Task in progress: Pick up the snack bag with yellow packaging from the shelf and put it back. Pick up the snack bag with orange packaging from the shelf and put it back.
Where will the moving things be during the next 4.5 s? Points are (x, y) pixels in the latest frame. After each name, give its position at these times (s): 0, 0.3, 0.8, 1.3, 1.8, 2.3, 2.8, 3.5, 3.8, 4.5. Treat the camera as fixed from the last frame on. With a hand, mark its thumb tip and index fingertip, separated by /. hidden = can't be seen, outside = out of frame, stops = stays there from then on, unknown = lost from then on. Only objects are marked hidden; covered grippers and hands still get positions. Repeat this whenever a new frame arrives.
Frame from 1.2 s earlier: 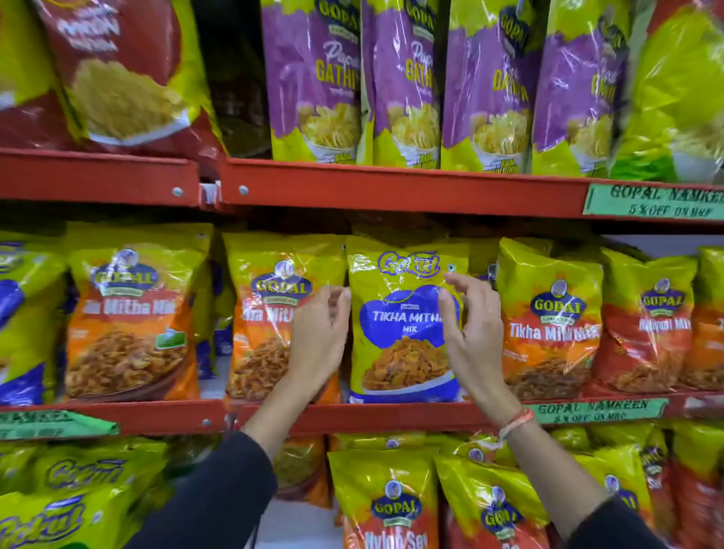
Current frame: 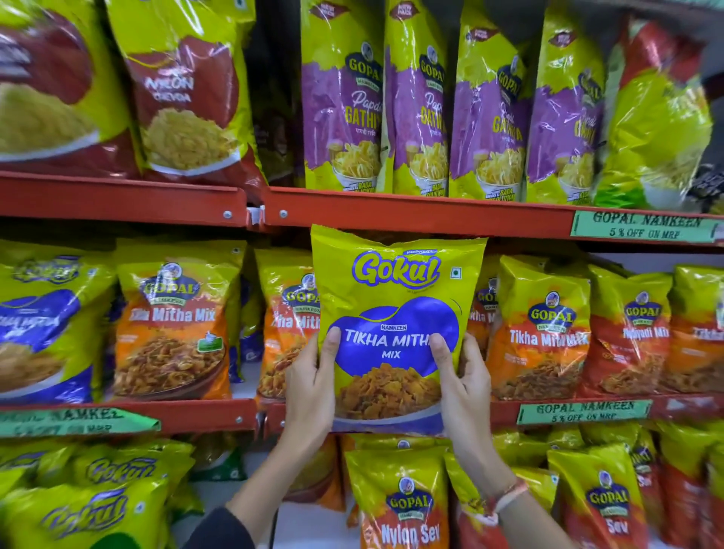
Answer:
yellow and blue Gokul Tikha Mitha Mix bag: (390, 334) (344, 380) outside outside (270, 539) stops
orange Gopal Tikha Mitha Mix bag: (174, 320) (174, 320) (174, 320) (174, 320) (174, 320) (174, 320) (150, 318) (177, 318) (271, 312) (422, 326)
left hand: (334, 332)/(352, 344) (280, 376)/(304, 374) (217, 540)/outside (231, 533)/outside (220, 487)/(233, 488) (132, 352)/(140, 343) (104, 325)/(125, 323) (98, 311)/(126, 317) (196, 305)/(224, 328) (377, 324)/(382, 325)
right hand: (435, 337)/(436, 318) (394, 380)/(392, 361) (306, 518)/(307, 528) (302, 523)/(310, 537) (256, 491)/(266, 478) (215, 380)/(236, 368) (162, 330)/(203, 300) (211, 320)/(276, 307) (305, 315)/(348, 302) (453, 320)/(458, 318)

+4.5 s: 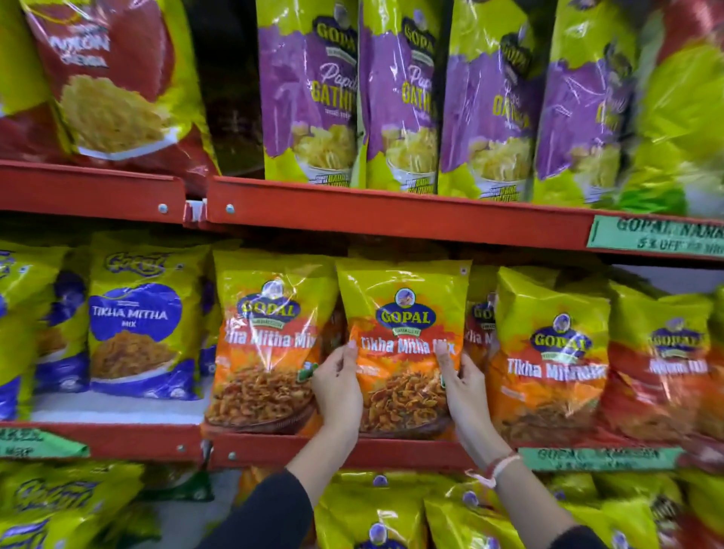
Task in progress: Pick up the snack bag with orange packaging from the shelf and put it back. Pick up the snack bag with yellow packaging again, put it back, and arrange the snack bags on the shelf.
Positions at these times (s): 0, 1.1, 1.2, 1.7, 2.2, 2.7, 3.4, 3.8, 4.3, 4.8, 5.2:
yellow and blue Gokul Tikha Mitha Mix bag: outside outside outside outside outside outside (97, 329) (114, 335) (112, 334) stops
left hand: (349, 342)/(358, 343) (192, 510)/(221, 522) (181, 538)/(205, 548) outside outside outside (30, 349)/(40, 328) (63, 349)/(62, 333) (55, 242)/(53, 244) (103, 351)/(96, 310) (106, 355)/(98, 310)
right hand: (438, 343)/(449, 337) (268, 527)/(254, 523) outside/(257, 546) outside outside outside (106, 360)/(138, 334) (135, 353)/(164, 329) (197, 257)/(197, 257) (127, 358)/(155, 317) (125, 375)/(162, 326)

